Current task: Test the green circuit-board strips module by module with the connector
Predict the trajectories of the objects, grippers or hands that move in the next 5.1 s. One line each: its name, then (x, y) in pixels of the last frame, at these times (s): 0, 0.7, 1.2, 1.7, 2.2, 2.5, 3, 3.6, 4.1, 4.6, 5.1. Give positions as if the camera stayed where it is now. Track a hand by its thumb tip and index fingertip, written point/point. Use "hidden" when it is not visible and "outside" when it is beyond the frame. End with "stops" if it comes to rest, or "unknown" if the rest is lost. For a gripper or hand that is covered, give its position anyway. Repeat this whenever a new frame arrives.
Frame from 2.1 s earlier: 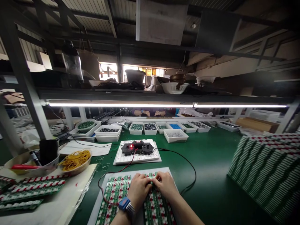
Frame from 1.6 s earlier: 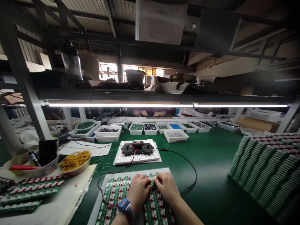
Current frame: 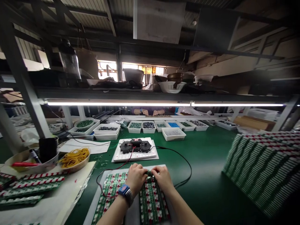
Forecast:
left hand: (146, 175)/(148, 174) (146, 176)/(148, 174) (145, 176)/(148, 173) (145, 176)/(148, 174) (145, 176)/(148, 173) (145, 176)/(148, 174) (145, 171)/(147, 169) stops

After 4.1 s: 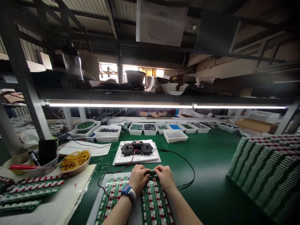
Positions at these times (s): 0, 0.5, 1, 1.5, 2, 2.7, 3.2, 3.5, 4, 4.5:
small test connector with red and black wires: (152, 172) (151, 173) (151, 173) (149, 173) (150, 174) (150, 173) (148, 172) (144, 173) stops
left hand: (148, 174)/(151, 171) (147, 175)/(150, 173) (148, 175)/(149, 173) (147, 175)/(149, 174) (148, 175)/(149, 173) (148, 175)/(149, 173) (145, 172)/(147, 170) (141, 175)/(143, 172) stops
right hand: (156, 169)/(154, 171) (155, 170)/(154, 173) (155, 170)/(154, 173) (150, 170)/(153, 174) (154, 169)/(154, 174) (154, 169)/(153, 173) (152, 169)/(150, 172) (149, 171)/(146, 173) stops

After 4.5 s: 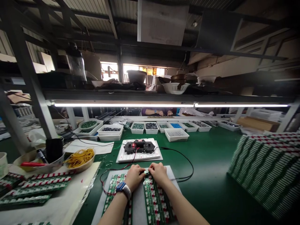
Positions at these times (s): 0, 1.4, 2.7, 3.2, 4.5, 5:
left hand: (145, 173)/(146, 171) (144, 173)/(146, 170) (145, 178)/(147, 176) stops
right hand: (150, 168)/(149, 170) (149, 168)/(149, 172) (151, 173)/(150, 176) (147, 172)/(149, 176) (151, 171)/(151, 177) (151, 173)/(150, 177)

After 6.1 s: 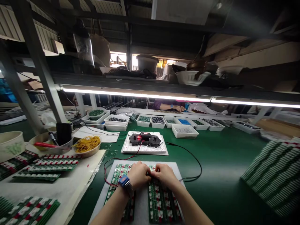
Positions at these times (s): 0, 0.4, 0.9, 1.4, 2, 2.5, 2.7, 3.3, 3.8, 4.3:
small test connector with red and black wires: (151, 174) (152, 172) (152, 174) (152, 175) (153, 174) (153, 180) stops
left hand: (148, 178)/(151, 177) (148, 178)/(151, 175) (149, 177)/(150, 174) (150, 177)/(151, 174) (150, 177)/(151, 175) (150, 183)/(152, 181) stops
right hand: (152, 172)/(155, 175) (155, 173)/(154, 174) (157, 171)/(155, 176) (156, 171)/(155, 175) (156, 172)/(154, 175) (158, 180)/(156, 182) (157, 178)/(156, 182) (153, 176)/(155, 181) (156, 178)/(155, 181) (157, 178)/(156, 181)

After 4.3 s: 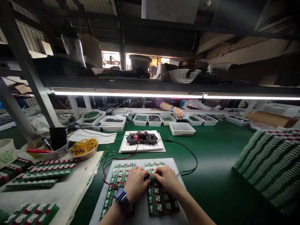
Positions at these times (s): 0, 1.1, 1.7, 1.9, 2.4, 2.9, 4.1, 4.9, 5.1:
small test connector with red and black wires: (151, 176) (152, 181) (152, 182) (149, 181) (151, 182) (152, 181) (153, 187) stops
left hand: (149, 180)/(150, 177) (149, 184)/(150, 184) (148, 186)/(150, 185) (148, 185)/(150, 186) (148, 186)/(150, 185) (147, 187)/(149, 184) (150, 192)/(149, 191) (149, 194)/(149, 194) (148, 194)/(148, 193)
right hand: (155, 174)/(154, 177) (156, 180)/(154, 182) (156, 181)/(154, 183) (152, 179)/(154, 181) (154, 182)/(154, 182) (156, 181)/(155, 183) (157, 190)/(156, 188) (154, 188)/(155, 188) (152, 187)/(155, 188)

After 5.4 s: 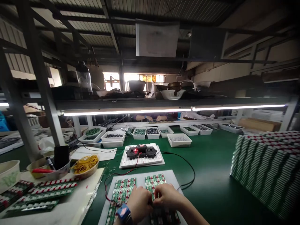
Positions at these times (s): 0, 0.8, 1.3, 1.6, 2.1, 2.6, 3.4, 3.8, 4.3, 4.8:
small test connector with red and black wires: (153, 200) (154, 203) (154, 202) (156, 209) (156, 212) (155, 211) (155, 212) (154, 211) (155, 210) (157, 221)
left hand: (150, 207)/(150, 208) (149, 206)/(152, 204) (150, 206)/(153, 204) (152, 215)/(155, 212) (151, 217)/(155, 215) (151, 216)/(154, 216) (151, 216)/(153, 216) (150, 216)/(152, 217) (151, 215)/(154, 214) outside
right hand: (156, 204)/(156, 203) (158, 198)/(157, 202) (157, 199)/(156, 202) (161, 210)/(158, 209) (160, 210)/(158, 212) (160, 208)/(158, 211) (156, 207)/(157, 211) (158, 209)/(157, 211) (159, 210)/(157, 212) outside/(159, 223)

